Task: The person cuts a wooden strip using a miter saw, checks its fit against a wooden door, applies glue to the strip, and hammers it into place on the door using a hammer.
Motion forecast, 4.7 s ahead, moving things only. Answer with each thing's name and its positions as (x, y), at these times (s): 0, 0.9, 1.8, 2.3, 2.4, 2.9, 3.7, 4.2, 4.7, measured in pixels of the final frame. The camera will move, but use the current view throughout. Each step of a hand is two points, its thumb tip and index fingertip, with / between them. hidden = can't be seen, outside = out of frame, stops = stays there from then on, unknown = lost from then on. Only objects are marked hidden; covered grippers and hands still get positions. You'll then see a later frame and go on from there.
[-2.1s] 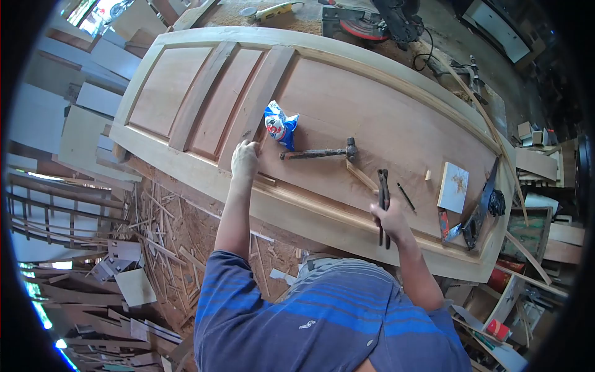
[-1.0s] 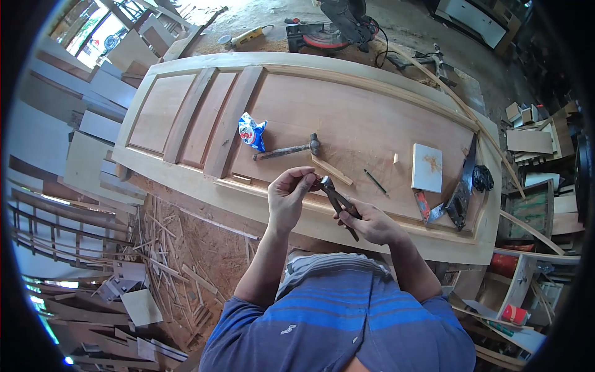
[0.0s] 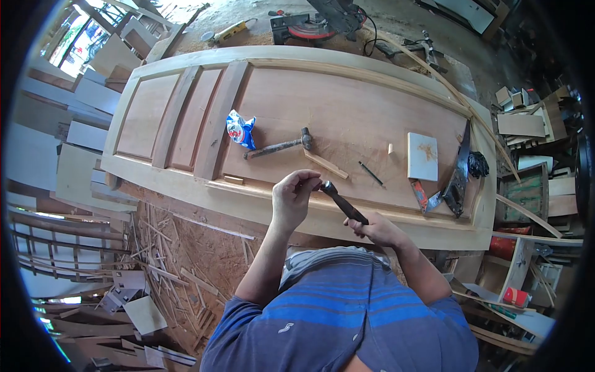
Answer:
dark metal pincers: (343, 203) (340, 197) (357, 143) stops
blue and white glue pouch: (241, 129) (241, 129) (233, 125) (325, 159) (361, 187) (467, 257) (521, 265) (514, 276) (517, 278)
long wooden molding strip: (358, 206) (358, 206) (358, 206) (358, 206) (341, 198) (420, 221) (457, 248) (450, 256) (450, 259)
left hand: (314, 180)/(316, 176) (316, 167)/(318, 168) (257, 160)/(251, 162) (300, 178)/(294, 174) (339, 204)/(337, 193) (382, 214)/(377, 211) (377, 253)/(372, 245) (363, 260)/(361, 250) (364, 261)/(362, 251)
right hand: (349, 222)/(348, 226) (340, 213)/(353, 218) (233, 137)/(242, 117) (331, 161)/(327, 151) (368, 187)/(360, 176) (477, 256)/(475, 246) (535, 259)/(530, 252) (530, 268)/(524, 262) (531, 269)/(527, 265)

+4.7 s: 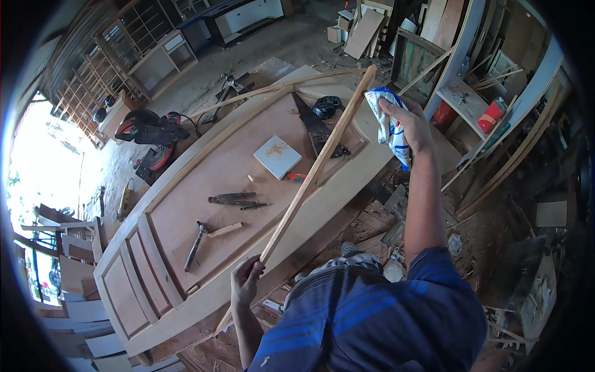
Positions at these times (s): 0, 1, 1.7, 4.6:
blue and white glue pouch: (390, 124) (340, 142) (291, 165) hidden
long wooden molding strip: (298, 199) (291, 182) (267, 154) hidden
left hand: (260, 263)/(262, 258) (261, 228)/(269, 225) (240, 159)/(254, 158) unknown
right hand: (382, 101)/(378, 105) (330, 127)/(325, 129) (272, 155)/(271, 155) unknown

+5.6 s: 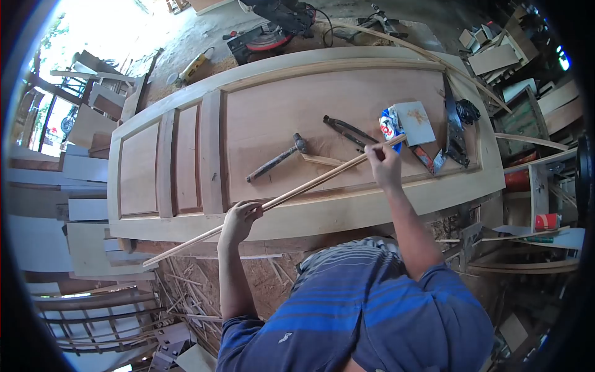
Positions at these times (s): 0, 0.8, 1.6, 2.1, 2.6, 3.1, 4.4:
long wooden molding strip: (288, 196) (294, 217) (375, 200) (386, 203) (388, 209) stops
ball-peen hammer: (279, 159) (322, 144) (489, 190) (490, 177) (488, 180) (488, 180) (489, 172)
left hand: (261, 213)/(262, 206) (281, 225)/(282, 216) (389, 207)/(392, 197) (407, 192)/(408, 186) (403, 191)/(404, 185) (403, 193)/(404, 187) (482, 175)/(480, 170)
right hand: (366, 147)/(368, 151) (325, 157)/(329, 141) (489, 184)/(485, 187) (491, 172)/(489, 177) (490, 171)/(488, 175) (490, 170)/(489, 175) (497, 165)/(500, 162)

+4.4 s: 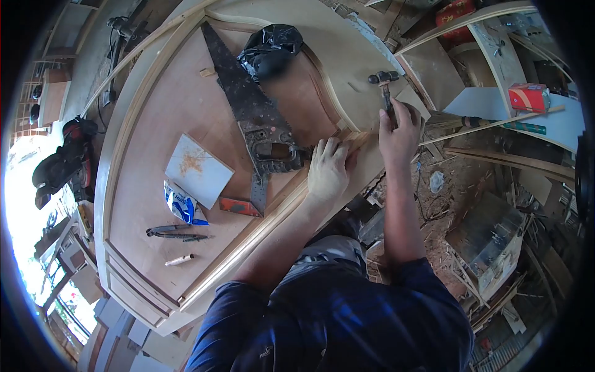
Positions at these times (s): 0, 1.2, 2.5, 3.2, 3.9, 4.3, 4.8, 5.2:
dark metal pincers: (170, 232) (170, 232) (163, 226) (210, 271) (225, 256) (216, 245) (204, 227) (201, 231)
long wooden molding strip: (274, 226) (280, 213) (261, 209) stops
left hand: (354, 155)/(347, 146) (354, 156)/(345, 147) (188, 290)/(188, 286) (171, 290)/(169, 283) (182, 283)/(180, 278) (176, 278)/(174, 273) (164, 273)/(163, 269) (216, 257)/(210, 246)
right hand: (384, 110)/(392, 99) (350, 92)/(352, 85) (175, 239)/(168, 225) (213, 293)/(221, 288) (231, 282)/(240, 273) (223, 272)/(235, 259) (216, 249)/(218, 236) (302, 201)/(304, 196)

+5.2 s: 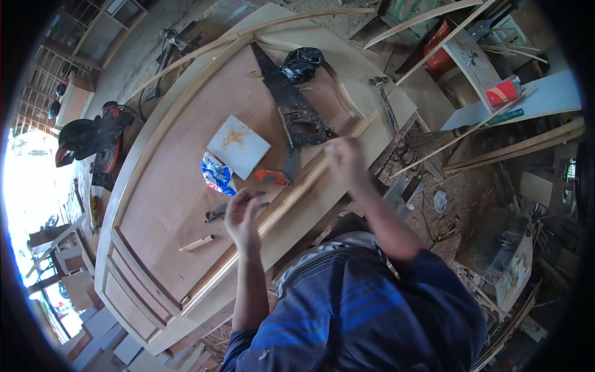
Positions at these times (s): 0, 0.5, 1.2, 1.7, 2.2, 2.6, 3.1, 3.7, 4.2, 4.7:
long wooden molding strip: (279, 211) (306, 187) (313, 170) (316, 168) (314, 170) (314, 171) (314, 171) (312, 172) (311, 173) (312, 167)
ball-peen hammer: (387, 104) (387, 104) (386, 106) (397, 130) (386, 145) (392, 144) (385, 147) (386, 148) (385, 147) (391, 102)
left hand: (252, 199)/(247, 190) (361, 126)/(357, 123) (361, 122)/(359, 120) (364, 123)/(362, 120) (364, 127)/(362, 112) (364, 127)/(361, 110) (362, 129)/(363, 111) (363, 130)/(363, 110) (363, 131)/(363, 113) (362, 131)/(358, 123)
right hand: (329, 151)/(331, 147) (378, 119)/(379, 114) (391, 120)/(397, 112) (402, 137)/(404, 136) (397, 152)/(399, 146) (402, 152)/(403, 144) (397, 157)/(399, 149) (398, 156)/(399, 148) (400, 157)/(401, 148) (383, 118)/(383, 111)

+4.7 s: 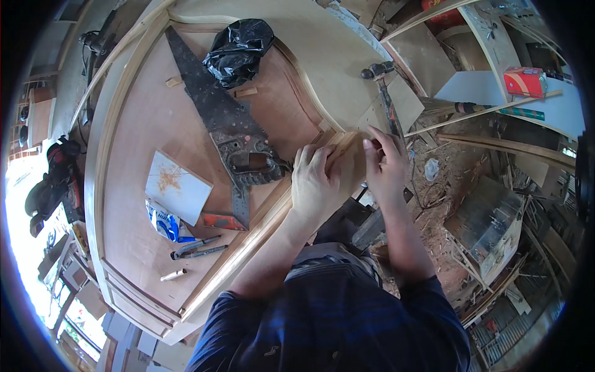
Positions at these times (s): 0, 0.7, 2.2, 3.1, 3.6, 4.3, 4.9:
long wooden molding strip: (264, 231) (266, 216) (271, 196) (257, 247) stops
ball-peen hammer: (386, 100) (386, 100) (386, 100) (383, 185) (383, 182) (373, 176) (391, 178)
right hand: (372, 142)/(373, 129) (359, 135)/(361, 130) (374, 129)/(377, 119) (385, 221)/(393, 200) (387, 220)/(395, 197) (383, 214)/(392, 191) (390, 221)/(401, 198)

